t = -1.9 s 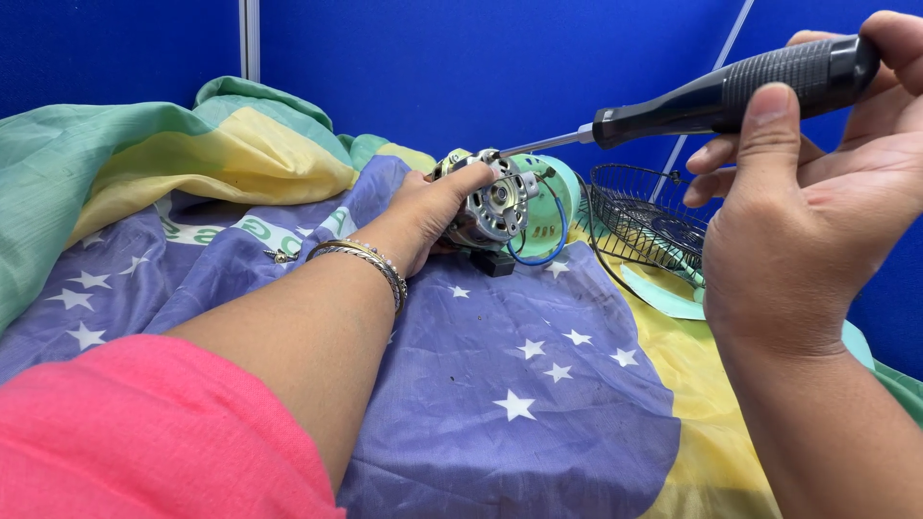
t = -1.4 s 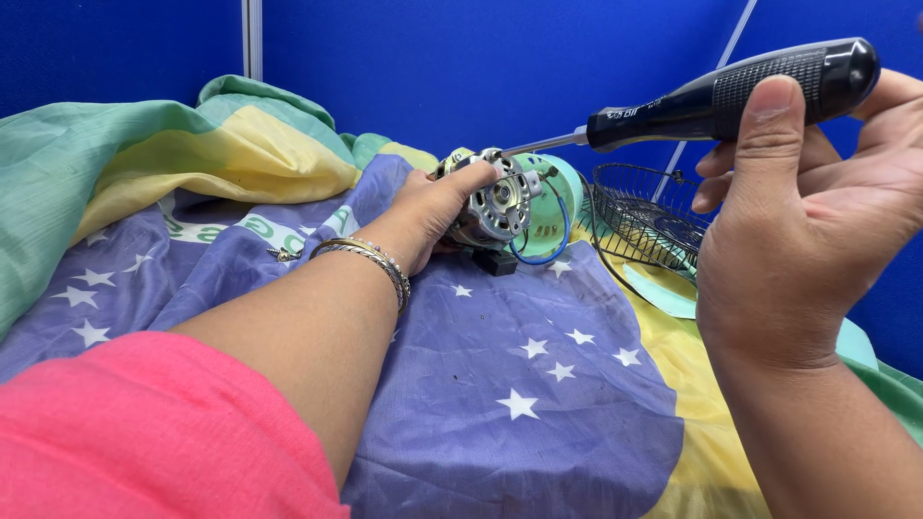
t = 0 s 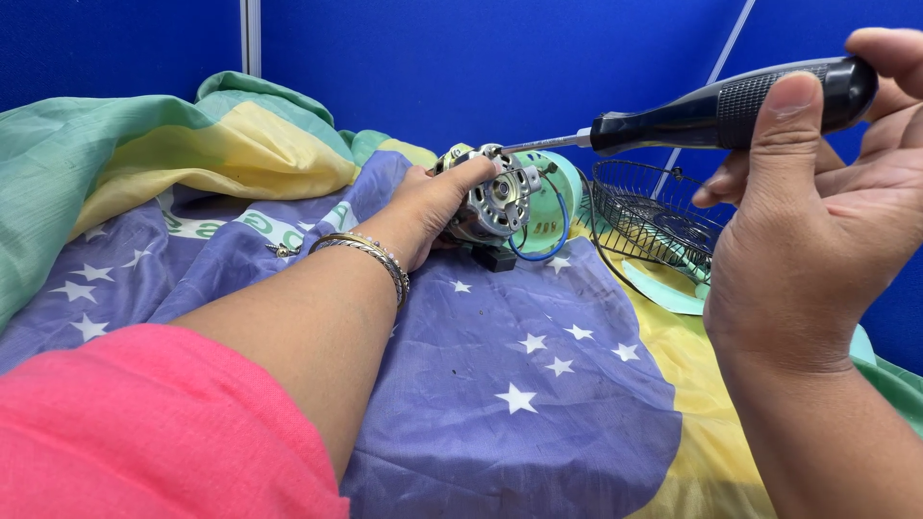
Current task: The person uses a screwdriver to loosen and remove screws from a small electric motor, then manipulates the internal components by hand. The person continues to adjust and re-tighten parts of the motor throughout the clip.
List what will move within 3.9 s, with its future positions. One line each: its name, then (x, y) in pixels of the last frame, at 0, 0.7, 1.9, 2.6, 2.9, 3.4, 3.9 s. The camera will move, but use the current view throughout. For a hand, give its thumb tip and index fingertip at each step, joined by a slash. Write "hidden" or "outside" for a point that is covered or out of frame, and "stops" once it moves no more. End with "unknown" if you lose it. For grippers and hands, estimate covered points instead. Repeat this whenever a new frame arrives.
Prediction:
black-handled screwdriver: (689, 120) (691, 117) (694, 121) (691, 107) (689, 100) (695, 103) (670, 118)
left hand: (494, 167)/(478, 184) (495, 165)/(468, 181) (495, 168)/(467, 179) (497, 163)/(472, 183) (496, 166)/(475, 184) (497, 165)/(462, 183) (482, 159)/(458, 172)
right hand: (783, 124)/(826, 90) (781, 120)/(834, 80) (790, 114)/(844, 76) (785, 116)/(844, 44) (774, 101)/(828, 43) (791, 113)/(848, 44) (769, 147)/(832, 96)

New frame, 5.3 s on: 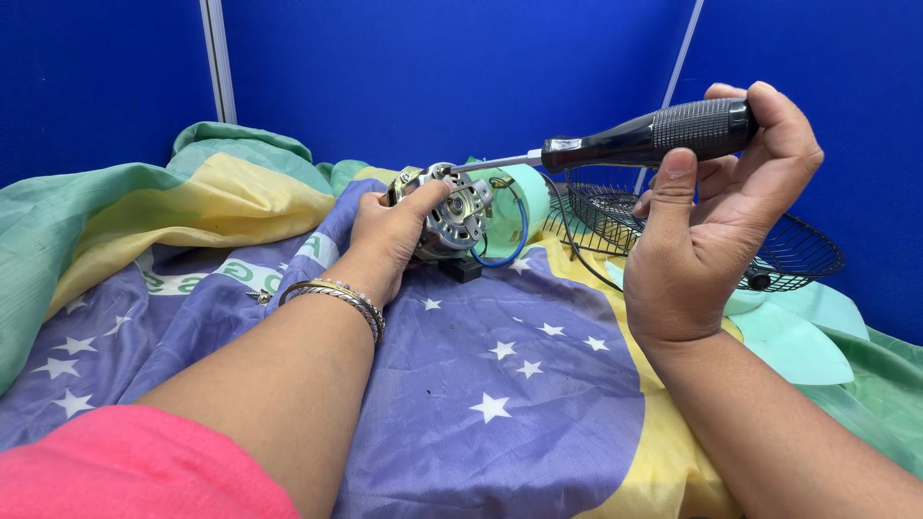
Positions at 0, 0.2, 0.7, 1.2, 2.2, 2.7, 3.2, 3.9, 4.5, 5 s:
black-handled screwdriver: (611, 147) (612, 145) (615, 149) (617, 142) (615, 142) (611, 139) (617, 114) (611, 96) stops
right hand: (669, 152)/(748, 119) (674, 167)/(764, 122) (679, 173)/(764, 142) (679, 174)/(761, 137) (681, 173)/(759, 133) (681, 168)/(757, 127) (689, 136)/(762, 81) (703, 85)/(729, 50) (701, 75)/(725, 27) (720, 66)/(730, 38)

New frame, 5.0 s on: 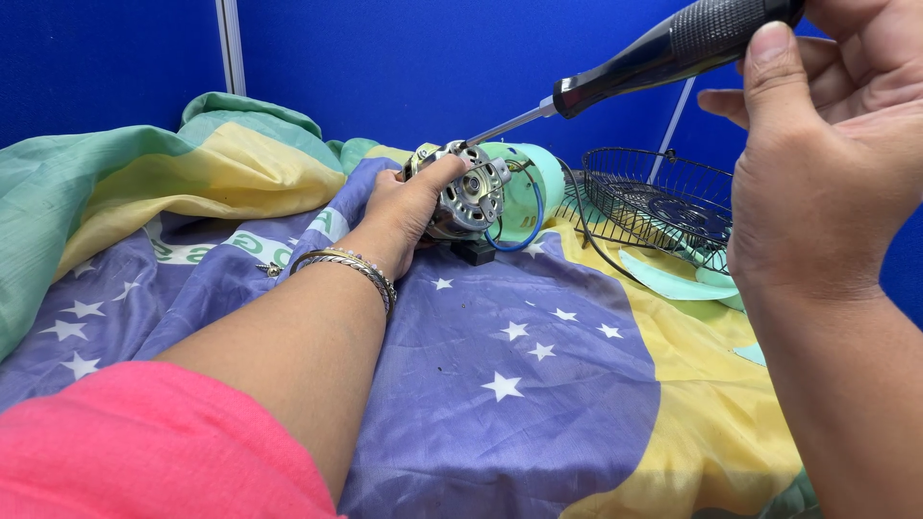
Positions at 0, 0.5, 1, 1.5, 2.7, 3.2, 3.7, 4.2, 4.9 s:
black-handled screwdriver: (642, 63) (640, 55) (641, 67) (644, 92) (640, 118) (633, 99) (627, 131) (615, 175) (612, 201)
small metal electric motor: (459, 190) (459, 190) (459, 190) (459, 189) (456, 191) (455, 191) (430, 176) (432, 183) (434, 184)
left hand: (466, 164)/(416, 175) (467, 164)/(424, 176) (464, 163)/(418, 175) (465, 163)/(415, 174) (462, 165)/(415, 177) (464, 162)/(421, 177) (446, 156)/(388, 149) (447, 168)/(399, 152) (451, 177)/(401, 153)
right hand: (766, 32)/(780, 1) (763, 26)/outside (764, 44)/outside (765, 40)/(788, 28) (737, 125)/(790, 109) (728, 110)/(798, 70) (704, 156)/(790, 127) (686, 207)/(770, 156) (713, 217)/(773, 180)

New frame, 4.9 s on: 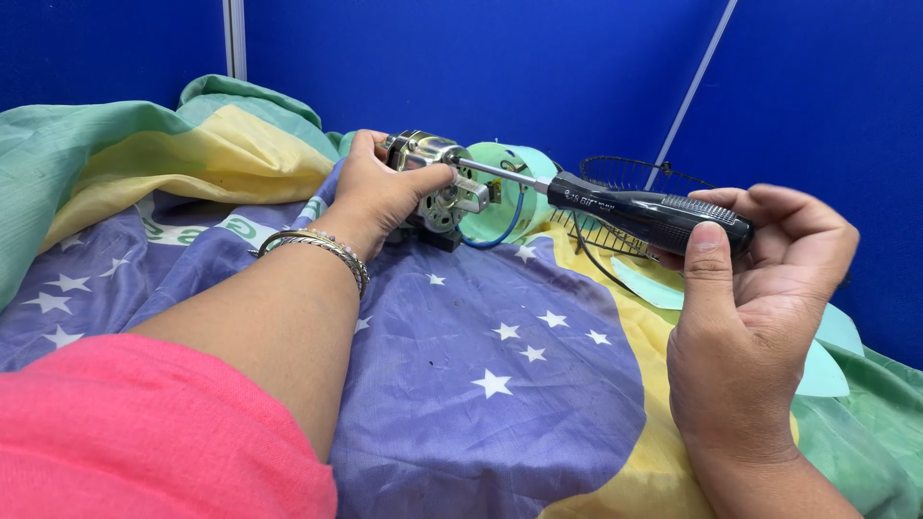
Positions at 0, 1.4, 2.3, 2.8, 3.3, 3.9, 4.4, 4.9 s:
black-handled screwdriver: (606, 205) (604, 199) (601, 196) (592, 198) (597, 208) (585, 233) stops
right hand: (702, 225)/(762, 192) (680, 240)/(709, 191) (673, 240)/(724, 193) (668, 226)/(694, 173) (682, 226)/(680, 204) (695, 246)/(645, 238) (690, 262)/(669, 298) (683, 274)/(677, 281)

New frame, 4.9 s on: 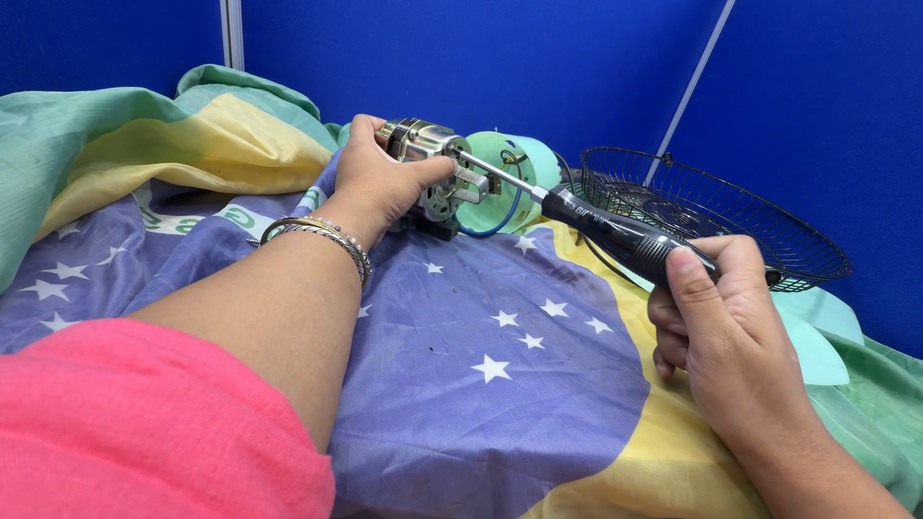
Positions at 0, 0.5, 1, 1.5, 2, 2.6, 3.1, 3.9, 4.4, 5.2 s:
right hand: (685, 262)/(679, 270) (654, 279)/(655, 237) (680, 249)/(651, 243) (647, 272)/(656, 217) (694, 241)/(654, 226) (680, 253)/(665, 239) (676, 263)/(675, 265) (668, 272)/(691, 219) (685, 246)/(657, 235) (678, 264)/(657, 284)

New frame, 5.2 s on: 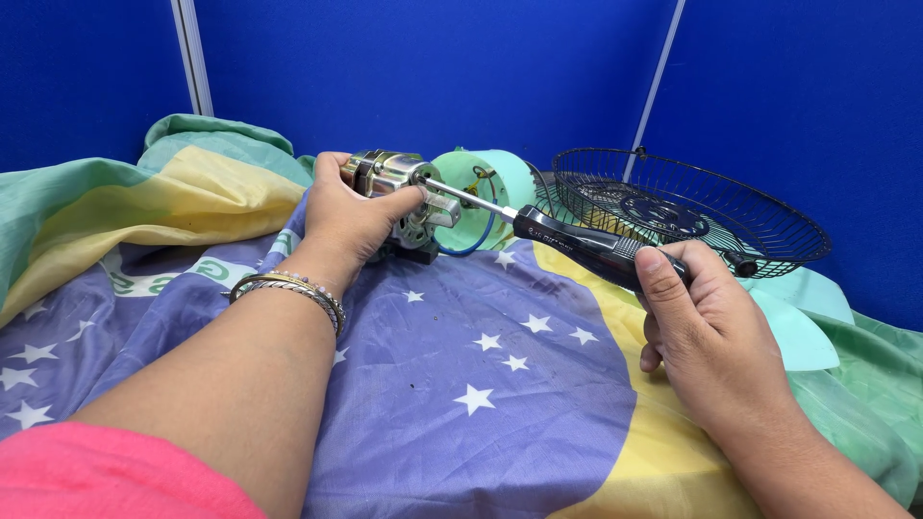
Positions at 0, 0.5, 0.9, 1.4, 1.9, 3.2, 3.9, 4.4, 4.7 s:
right hand: (652, 264)/(636, 285) (632, 278)/(628, 234) (644, 275)/(640, 247) (660, 256)/(650, 231) (641, 279)/(651, 237) (621, 287)/(629, 236) (620, 295)/(625, 235) (626, 285)/(617, 248) (612, 306)/(607, 249)

